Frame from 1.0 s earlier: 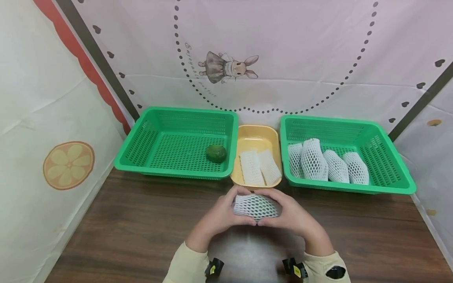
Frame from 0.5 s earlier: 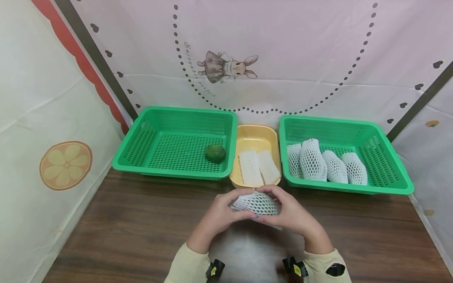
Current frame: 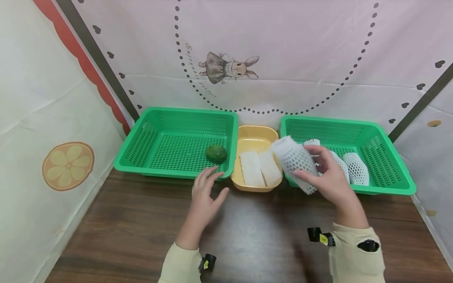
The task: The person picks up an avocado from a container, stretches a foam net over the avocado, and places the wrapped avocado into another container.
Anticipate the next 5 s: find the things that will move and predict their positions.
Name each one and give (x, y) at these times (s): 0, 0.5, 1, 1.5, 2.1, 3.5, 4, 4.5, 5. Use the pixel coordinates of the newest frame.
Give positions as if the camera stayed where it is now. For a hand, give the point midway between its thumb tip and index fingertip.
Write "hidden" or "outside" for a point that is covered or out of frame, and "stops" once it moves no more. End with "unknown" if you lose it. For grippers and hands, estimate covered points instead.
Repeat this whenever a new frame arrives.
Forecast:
avocado wrapped in white foam net: (297, 164) (330, 143) (344, 145) (339, 156) (335, 158) stops
left hand: (218, 181) (213, 180) (212, 179) (212, 180) (212, 180) (197, 126) (209, 151) (208, 152) (206, 147)
right hand: (289, 160) (325, 140) (338, 142) (332, 154) (329, 155) (305, 173) (289, 177) (282, 178) (283, 178)

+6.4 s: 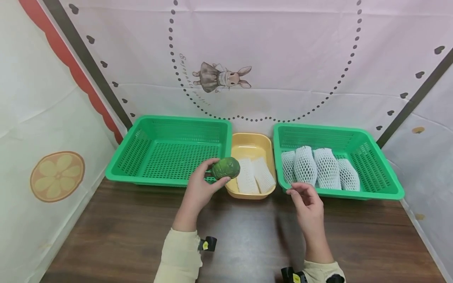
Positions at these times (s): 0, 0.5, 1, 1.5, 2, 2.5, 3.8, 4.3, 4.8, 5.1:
green avocado: (226, 168) (234, 177) (239, 187) (243, 194) (245, 202) (247, 200) (248, 213) stops
left hand: (216, 168) (224, 177) (230, 187) (234, 195) (236, 201) (237, 199) (239, 211) (238, 212) (238, 210) (228, 194)

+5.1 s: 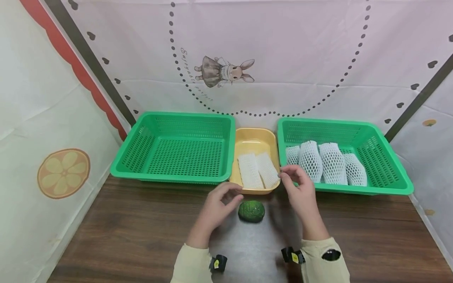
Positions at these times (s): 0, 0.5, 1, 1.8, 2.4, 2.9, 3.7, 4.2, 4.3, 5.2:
white foam net sleeve: (250, 171) (250, 171) (245, 166) (244, 166) (244, 166) (244, 166) (244, 164) (236, 164) (233, 168) (232, 190)
left hand: (232, 191) (210, 178) (209, 180) (208, 180) (209, 182) (209, 182) (210, 183) (216, 182) (221, 180) (226, 193)
right hand: (271, 171) (241, 170) (237, 174) (240, 179) (238, 181) (236, 175) (241, 162) (240, 176) (238, 182) (247, 203)

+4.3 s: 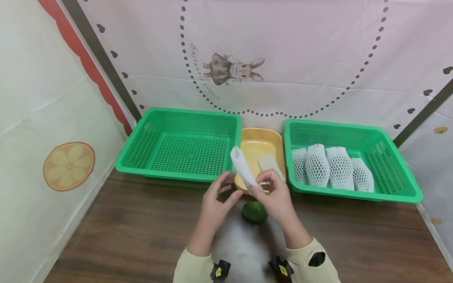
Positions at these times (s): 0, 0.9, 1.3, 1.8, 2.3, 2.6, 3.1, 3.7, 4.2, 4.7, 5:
green avocado: (254, 212) (254, 211) (255, 211) (255, 211) (279, 199) (275, 198) (270, 205) (263, 205) (273, 204) (266, 206) (263, 209)
white foam net sleeve: (244, 170) (240, 192) (238, 199) (236, 200) (238, 200) (245, 203) (246, 206) (250, 206) (253, 205) (257, 209) (256, 211)
left hand: (228, 180) (231, 194) (227, 200) (225, 200) (227, 201) (233, 203) (236, 203) (249, 205) (237, 203) (243, 207) (245, 208)
right hand: (245, 183) (252, 205) (248, 209) (248, 209) (269, 198) (271, 197) (263, 204) (256, 204) (270, 201) (264, 205) (261, 206)

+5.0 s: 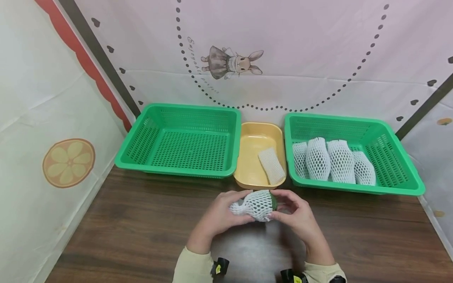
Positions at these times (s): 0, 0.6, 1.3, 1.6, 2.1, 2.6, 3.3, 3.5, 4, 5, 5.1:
green avocado: (263, 204) (251, 203) (251, 204) (252, 205) (248, 197) (249, 195) (251, 191) (255, 188) (274, 175) (332, 155) (337, 154)
white foam net sleeve: (256, 206) (250, 203) (251, 204) (252, 205) (249, 197) (249, 196) (251, 193) (255, 190) (274, 177) (332, 156) (337, 155)
left hand: (244, 203) (242, 201) (247, 200) (249, 202) (247, 194) (241, 185) (244, 182) (246, 178) (229, 168) (225, 174) (225, 174)
right hand: (261, 202) (255, 202) (253, 203) (251, 206) (256, 197) (255, 191) (250, 191) (251, 187) (269, 177) (325, 158) (330, 157)

